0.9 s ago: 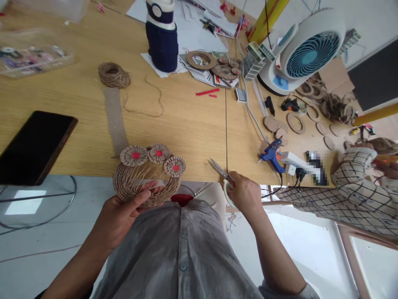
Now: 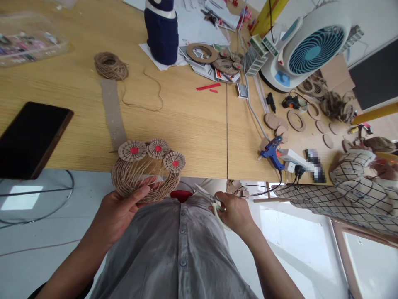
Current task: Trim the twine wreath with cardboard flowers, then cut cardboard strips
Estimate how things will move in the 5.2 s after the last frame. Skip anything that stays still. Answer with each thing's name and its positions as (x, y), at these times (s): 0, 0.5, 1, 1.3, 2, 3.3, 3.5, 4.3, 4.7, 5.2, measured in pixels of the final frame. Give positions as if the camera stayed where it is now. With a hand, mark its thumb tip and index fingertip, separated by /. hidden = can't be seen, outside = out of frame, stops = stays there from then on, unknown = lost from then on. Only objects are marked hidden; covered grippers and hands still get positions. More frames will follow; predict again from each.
twine wreath with cardboard flowers: (147, 172) (154, 176) (164, 182) (167, 183) (165, 185) (162, 185) (160, 186) (146, 172) (146, 171) (159, 168)
white-handled scissors: (214, 203) (220, 203) (214, 196) (215, 195) (215, 195) (219, 197) (219, 192) (214, 204) (214, 207) (224, 172)
left hand: (151, 184)/(152, 179) (156, 190)/(158, 184) (164, 198)/(168, 191) (167, 199)/(170, 191) (165, 198)/(169, 190) (158, 198)/(164, 191) (155, 195)/(162, 189) (140, 181)/(147, 174) (141, 180)/(149, 173) (150, 180)/(159, 171)
right hand: (213, 207)/(216, 201) (210, 212)/(213, 205) (203, 206)/(205, 198) (202, 205)/(203, 196) (203, 205)/(208, 202) (208, 210)/(213, 201) (207, 200)/(211, 194) (209, 204)/(210, 202) (210, 210)/(212, 206) (215, 172)/(212, 170)

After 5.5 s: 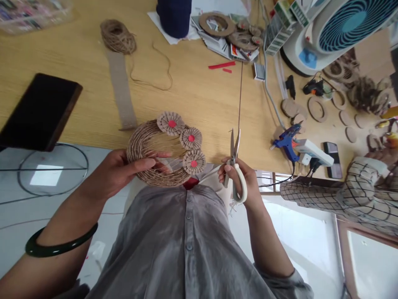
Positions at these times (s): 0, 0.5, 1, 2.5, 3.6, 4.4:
twine wreath with cardboard flowers: (163, 151) (182, 161) (187, 179) (185, 105) (185, 113) (184, 116)
white-handled scissors: (234, 167) (242, 143) (232, 123) (218, 173) stops
left hand: (158, 158)/(167, 153) (173, 164)/(182, 167) (182, 169)/(195, 172) (177, 120)/(184, 122) (182, 131)/(188, 131) (179, 132)/(185, 131)
right hand: (225, 166)/(223, 165) (238, 135)/(224, 137) (220, 125)/(212, 128) (202, 175)/(206, 166) (198, 174)/(204, 173) (197, 175)/(204, 175)

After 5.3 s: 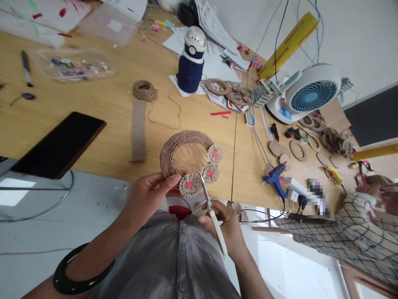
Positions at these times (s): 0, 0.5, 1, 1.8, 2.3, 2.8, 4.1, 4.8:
twine wreath with cardboard flowers: (189, 161) (192, 166) (194, 169) (194, 174) (193, 173) (137, 137) (124, 153) (148, 154)
white-handled scissors: (212, 213) (214, 214) (213, 215) (212, 217) (227, 213) (222, 192) (188, 172) (215, 217)
left hand: (183, 174)/(186, 172) (186, 177)/(189, 176) (187, 180)/(189, 181) (184, 181)/(185, 184) (171, 188)/(180, 179) (139, 164)/(140, 157) (118, 169)/(119, 172) (142, 170)/(143, 169)
right hand: (195, 220)/(202, 216) (197, 222)/(207, 221) (197, 223)/(205, 220) (196, 226)/(206, 223) (213, 212)/(216, 211) (222, 194)/(224, 187) (191, 179)/(185, 165) (212, 215)/(210, 202)

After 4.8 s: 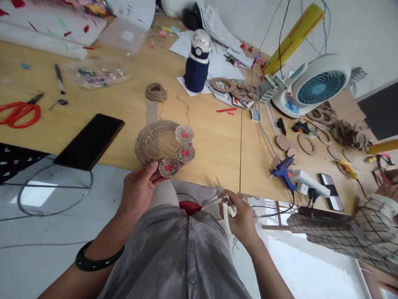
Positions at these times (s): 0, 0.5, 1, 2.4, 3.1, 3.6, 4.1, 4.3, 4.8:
twine wreath with cardboard flowers: (163, 147) (186, 146) (194, 140) (197, 154) (196, 157) (194, 157) (188, 152) (188, 150) (196, 162)
white-handled scissors: (225, 206) (224, 200) (234, 171) (232, 194) (230, 196) (232, 195) (225, 197) (229, 191) (228, 179)
left hand: (159, 161)/(159, 161) (182, 161)/(184, 159) (193, 157)/(194, 155) (198, 168)/(198, 164) (198, 171)/(198, 167) (197, 170)/(196, 166) (193, 164)/(193, 162) (193, 165)/(193, 162) (203, 176)/(204, 168)
right hand: (222, 204)/(220, 193) (214, 201)/(214, 192) (224, 166)/(224, 162) (221, 197)/(221, 194) (219, 198)/(219, 196) (220, 199)/(221, 196) (214, 198)/(214, 196) (218, 187)/(217, 185) (216, 175)/(218, 175)

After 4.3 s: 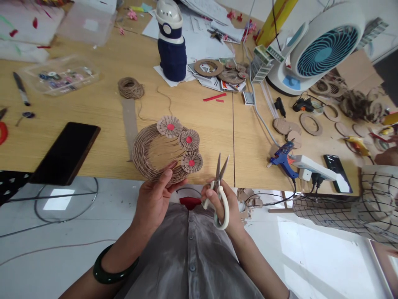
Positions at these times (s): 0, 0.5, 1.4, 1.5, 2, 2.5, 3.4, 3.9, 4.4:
twine wreath with cardboard flowers: (165, 151) (178, 164) (182, 170) (182, 171) (184, 173) (184, 174) (177, 172) (173, 168) (180, 186)
white-handled scissors: (218, 190) (217, 178) (226, 189) (226, 188) (224, 188) (223, 188) (223, 190) (215, 190) (219, 184)
left hand: (173, 168)/(175, 164) (185, 178)/(189, 168) (172, 176)/(177, 173) (172, 177)/(177, 174) (173, 180)/(178, 176) (173, 181)/(178, 178) (166, 179)/(172, 173) (166, 179)/(170, 170) (166, 192)/(173, 181)
right hand: (205, 188)/(206, 184) (202, 175)/(206, 173) (212, 193)/(215, 189) (211, 192)/(214, 189) (210, 191)/(213, 191) (209, 192)/(213, 193) (208, 195)/(214, 195) (200, 187)/(205, 182) (203, 185)/(209, 184)

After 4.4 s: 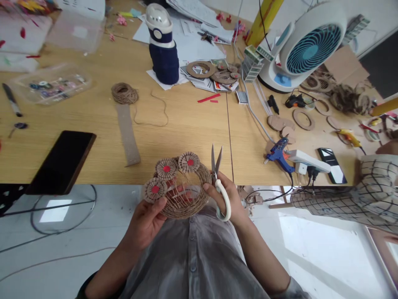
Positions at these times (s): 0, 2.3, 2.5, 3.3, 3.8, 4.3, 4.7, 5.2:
twine wreath with cardboard flowers: (179, 187) (189, 201) (188, 204) (187, 207) (185, 207) (192, 186) (189, 182) (182, 208)
white-handled scissors: (218, 183) (221, 182) (218, 184) (214, 189) (212, 189) (227, 182) (222, 192) (233, 189)
left hand: (166, 193)/(173, 182) (179, 173)/(186, 186) (185, 175)/(188, 186) (191, 182)/(189, 185) (190, 183)/(188, 186) unknown
right hand: (202, 185)/(208, 184) (209, 189)/(210, 183) (208, 192)/(209, 186) (206, 195)/(210, 194) (203, 197)/(206, 194) (215, 183)/(215, 177) (214, 188)/(212, 186) (226, 192)/(221, 189)

